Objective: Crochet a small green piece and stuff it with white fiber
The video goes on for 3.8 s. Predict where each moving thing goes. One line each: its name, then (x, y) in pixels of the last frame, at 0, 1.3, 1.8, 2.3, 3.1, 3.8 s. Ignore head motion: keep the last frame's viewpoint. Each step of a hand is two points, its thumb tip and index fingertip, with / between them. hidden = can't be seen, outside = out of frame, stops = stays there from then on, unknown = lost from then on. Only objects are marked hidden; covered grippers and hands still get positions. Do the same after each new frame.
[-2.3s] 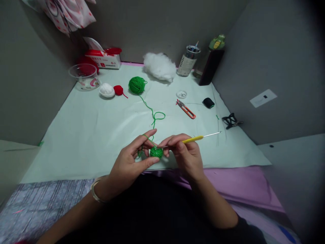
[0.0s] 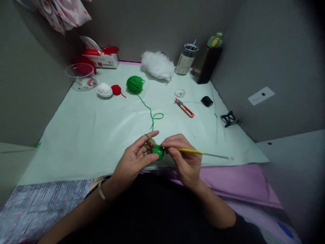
small green crochet piece: (158, 152) (155, 153) (154, 154) (152, 153) (152, 150) (150, 154)
yellow-handled crochet hook: (193, 152) (189, 140) (192, 139) (191, 148) (196, 157) (188, 140)
left hand: (160, 153)/(158, 132) (162, 161)/(160, 136) (161, 159)/(163, 137) (158, 157)/(161, 137) (160, 155)/(156, 131) (152, 152)/(157, 136)
right hand: (168, 147)/(161, 145) (174, 142)/(168, 143) (176, 145)/(169, 148) (168, 151)/(159, 152) (171, 152)/(165, 149) (177, 139)/(171, 142)

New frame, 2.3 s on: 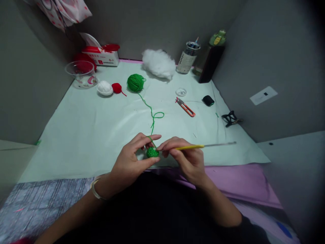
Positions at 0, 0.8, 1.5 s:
yellow-handled crochet hook: (193, 147) (198, 157) (190, 139)
left hand: (159, 156)/(162, 136) (161, 155)/(157, 130) (153, 151)/(158, 135)
right hand: (169, 151)/(160, 151) (172, 151)/(166, 148) (179, 138)/(173, 141)

